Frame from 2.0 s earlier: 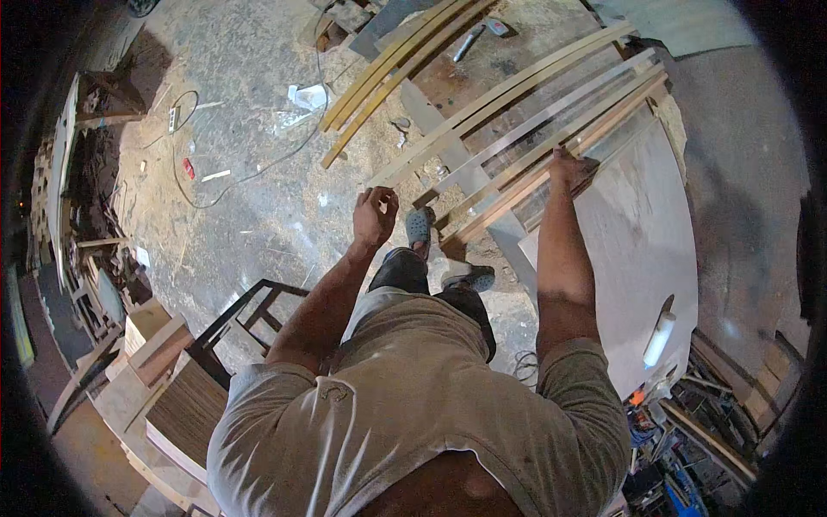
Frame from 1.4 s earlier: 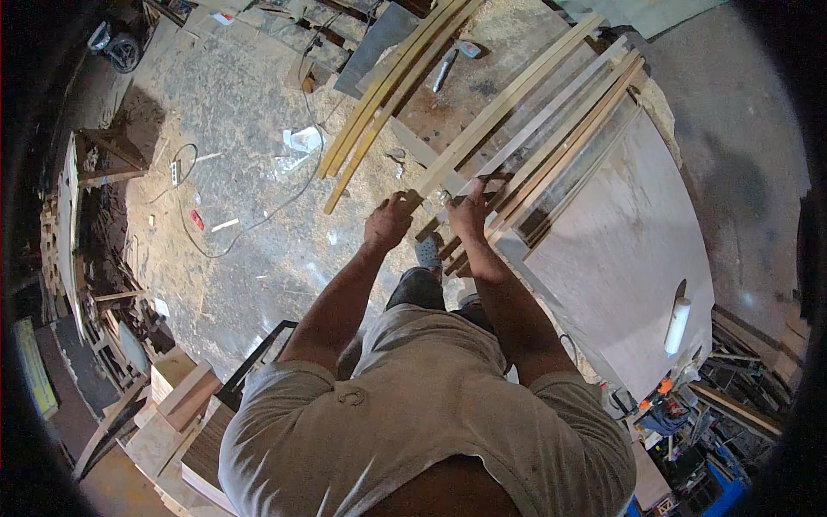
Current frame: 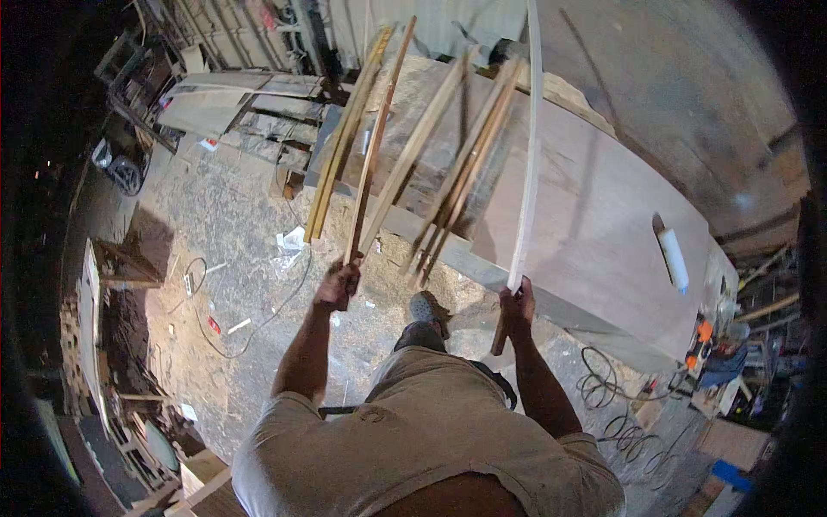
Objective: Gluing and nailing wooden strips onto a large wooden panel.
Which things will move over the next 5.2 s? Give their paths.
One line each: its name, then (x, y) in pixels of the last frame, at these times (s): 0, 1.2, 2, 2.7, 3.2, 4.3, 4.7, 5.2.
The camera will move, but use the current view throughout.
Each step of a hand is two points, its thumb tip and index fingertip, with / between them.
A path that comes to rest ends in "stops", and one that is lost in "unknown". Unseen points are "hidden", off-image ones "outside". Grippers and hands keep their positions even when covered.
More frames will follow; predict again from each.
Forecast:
pale plywood strip: (531, 168) (643, 309) (646, 253) (611, 232) (603, 228) (618, 210) (673, 227) (729, 257)
yellow and brown wooden strip: (375, 149) (599, 240) (619, 154) (575, 214) (585, 212) (551, 204) stops
round yellow and black sanding pad: (704, 350) (704, 350) (704, 350) (704, 350) (704, 350) (704, 350) (705, 348) (748, 354)
left hand: (351, 265)/(358, 262) (545, 333)/(551, 329) (566, 240)/(560, 225) (509, 289)/(504, 275) (523, 273)/(517, 254) (575, 245)/(566, 241) (635, 265)/(620, 262) (685, 284)/(676, 284)
right hand: (502, 287)/(509, 281) (582, 390)/(584, 390) (596, 324)/(595, 332) (560, 289)/(562, 290) (526, 298)/(524, 297) (696, 350)/(697, 353) (692, 351)/(694, 360) (730, 373)/(730, 366)

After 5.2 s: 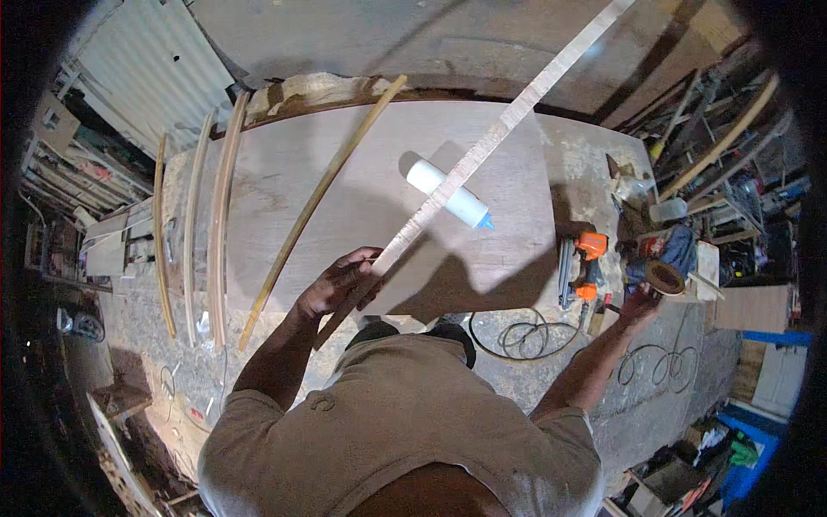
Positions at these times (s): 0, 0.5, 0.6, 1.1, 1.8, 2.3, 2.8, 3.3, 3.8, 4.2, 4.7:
pale plywood strip: (468, 165) (462, 226) (429, 204) (413, 207) (404, 128) (327, 104) (303, 144) (265, 126) (250, 190) (211, 212) (185, 218)
round yellow and black sanding pad: (664, 277) (457, 276) (254, 345) (238, 265) (253, 148) (226, 114) (177, 90) (163, 35) (185, 341) (173, 309) (153, 271)
left hand: (366, 264)/(386, 257) (338, 314)/(364, 284) (332, 308)/(355, 277) (318, 340)/(344, 310) (304, 341)/(324, 302) (280, 347)/(310, 309) (274, 342)/(304, 288) (257, 332)/(288, 296) (235, 271)/(272, 240) (226, 294)/(252, 271) (197, 282)/(223, 253)
right hand: (666, 294)/(663, 282) (602, 172)/(617, 154) (431, 231)/(442, 214) (424, 153)/(439, 131) (390, 74)/(397, 28) (303, 4)/outside (243, 56)/(249, 13) (191, 28)/outside (222, 263)/(221, 260) (210, 256)/(201, 248) (191, 257)/(185, 244)

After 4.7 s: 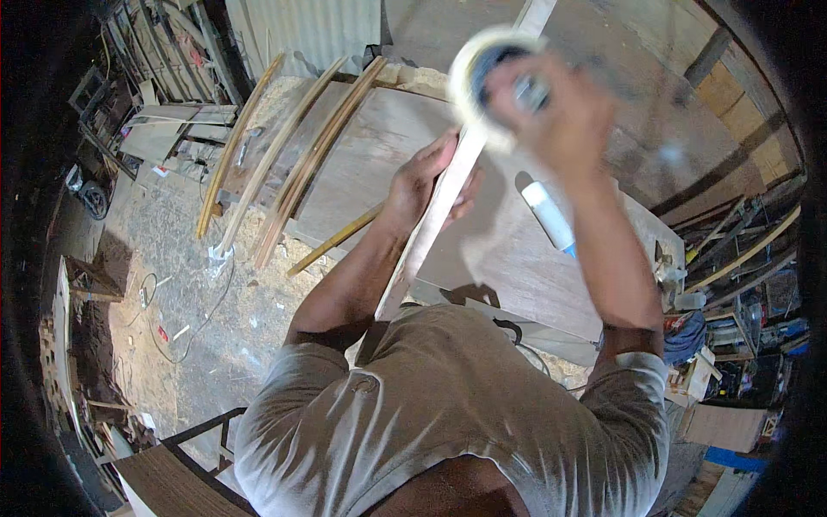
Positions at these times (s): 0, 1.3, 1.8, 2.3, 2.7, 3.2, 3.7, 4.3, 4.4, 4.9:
pale plywood strip: (498, 84) (461, 81) (446, 96) (427, 99) (429, 80) (440, 41) (469, 37) (451, 54) (465, 59) (557, 123)
round yellow and black sanding pad: (499, 85) (474, 151) (466, 171) (469, 259) (461, 218) (565, 258) (560, 262) (575, 252) (580, 239) (593, 89)
left hand: (444, 137)/(477, 134) (440, 26)/(473, 43) (415, 31)/(445, 40) (384, 11)/(402, 10) (416, 9)/(433, 10) outside outside (465, 53)/(441, 18) (476, 70)/(455, 33) (496, 200)/(502, 159)
right hand: (481, 111)/(495, 98) (464, 185)/(470, 181) (463, 186)/(477, 146) (463, 272)/(473, 233) (469, 231)/(478, 200) (564, 259)/(576, 245) (562, 261)/(573, 246) (590, 244)/(585, 234) (593, 233)/(587, 223) (583, 104)/(607, 84)

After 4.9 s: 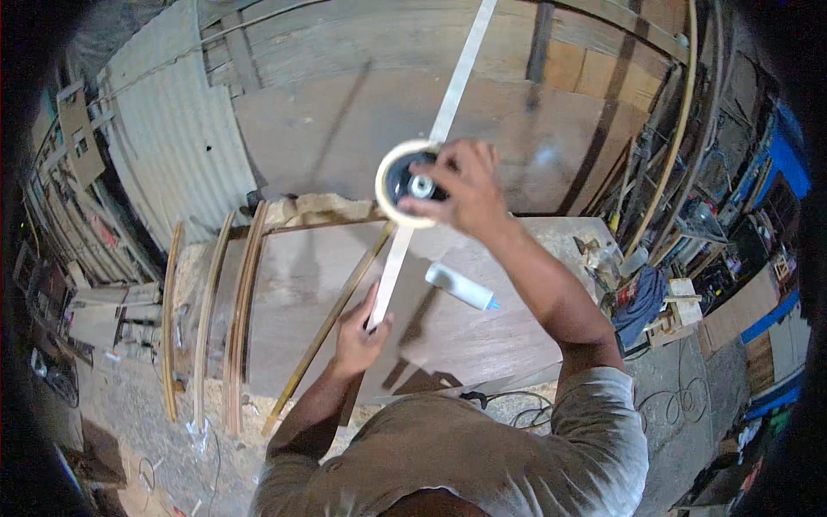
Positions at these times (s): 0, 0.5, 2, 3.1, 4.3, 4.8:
pale plywood strip: (408, 222) (472, 194) (370, 282) (374, 343) stops
yellow and brown wooden strip: (326, 330) (326, 330) (326, 330) (316, 368) (307, 388) (341, 394)
round yellow and black sanding pad: (416, 184) (561, 19) (526, 343) (522, 342) (341, 427) (353, 346)
left hand: (388, 317)/(377, 281) (385, 361)/(380, 332) (357, 344)/(349, 334) (323, 371)/(335, 371) (342, 467)/(342, 444) (350, 493)/(348, 479)
right hand: (414, 203)/(426, 171) (556, 10)/(573, 11) (528, 332)/(544, 326) (520, 341)/(535, 339) (338, 410)/(339, 400) (352, 346)/(356, 339)

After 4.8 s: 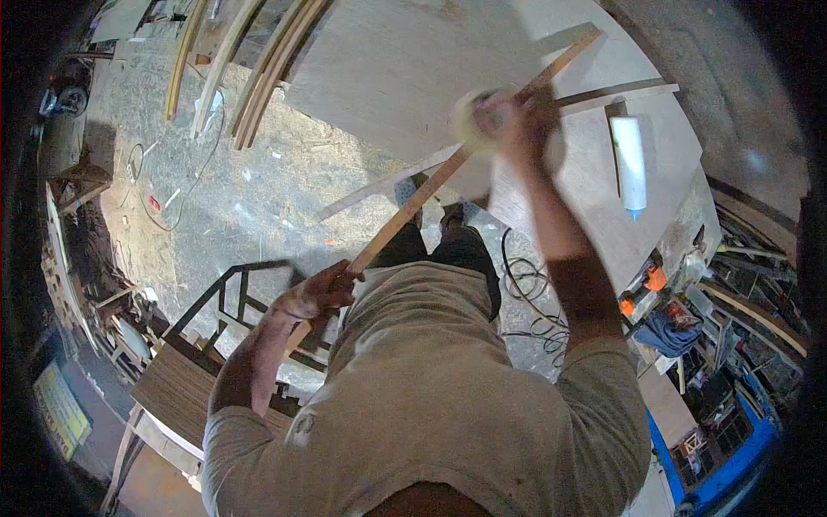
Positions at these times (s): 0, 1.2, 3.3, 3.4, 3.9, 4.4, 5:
yellow and brown wooden strip: (433, 185) (446, 172) (458, 174) (471, 169) (485, 197) (484, 237) (447, 281)
round yellow and black sanding pad: (483, 119) (450, 170) (516, 99) (550, 80) (507, 122) (461, 255) (395, 315)
left hand: (355, 304)/(360, 276) (336, 343)/(333, 329) (367, 324)/(366, 310) (384, 312)/(381, 298) (392, 298)/(416, 286) (405, 324)/(424, 310) (382, 316)/(406, 315)
right hand: (483, 118)/(494, 113) (470, 141)/(472, 136) (506, 103)/(517, 103) (532, 74)/(538, 74) (494, 110)/(510, 103) (465, 240)/(481, 231) (409, 283)/(428, 271)

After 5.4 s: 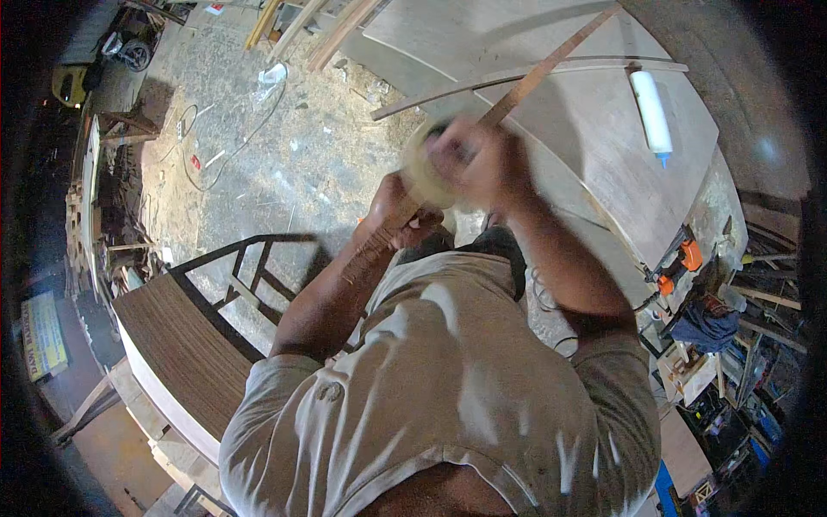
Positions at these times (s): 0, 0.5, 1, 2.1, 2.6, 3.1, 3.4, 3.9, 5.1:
yellow and brown wooden strip: (498, 114) (468, 111) (484, 127) (492, 117) (500, 145) (488, 147) (486, 149) (488, 156) (500, 133)
round yellow and black sanding pad: (438, 163) (482, 134) (366, 260) (577, 116) (544, 141) (449, 191) (407, 228) (493, 144) (552, 68)
left hand: (413, 167)/(437, 172) (424, 143)/(444, 145) (454, 158)/(469, 151) (440, 148)/(462, 156) (454, 183)/(465, 172) (441, 184)/(460, 184) (431, 174)/(460, 171) (422, 209)/(443, 202) (394, 260)/(392, 244)
right hand: (451, 133)/(466, 127) (452, 135)/(469, 134) (376, 214)/(396, 202) (575, 91)/(580, 99) (546, 117)/(555, 126) (430, 192)/(452, 185) (416, 207)/(430, 197) (484, 137)/(498, 130) (546, 56)/(557, 58)

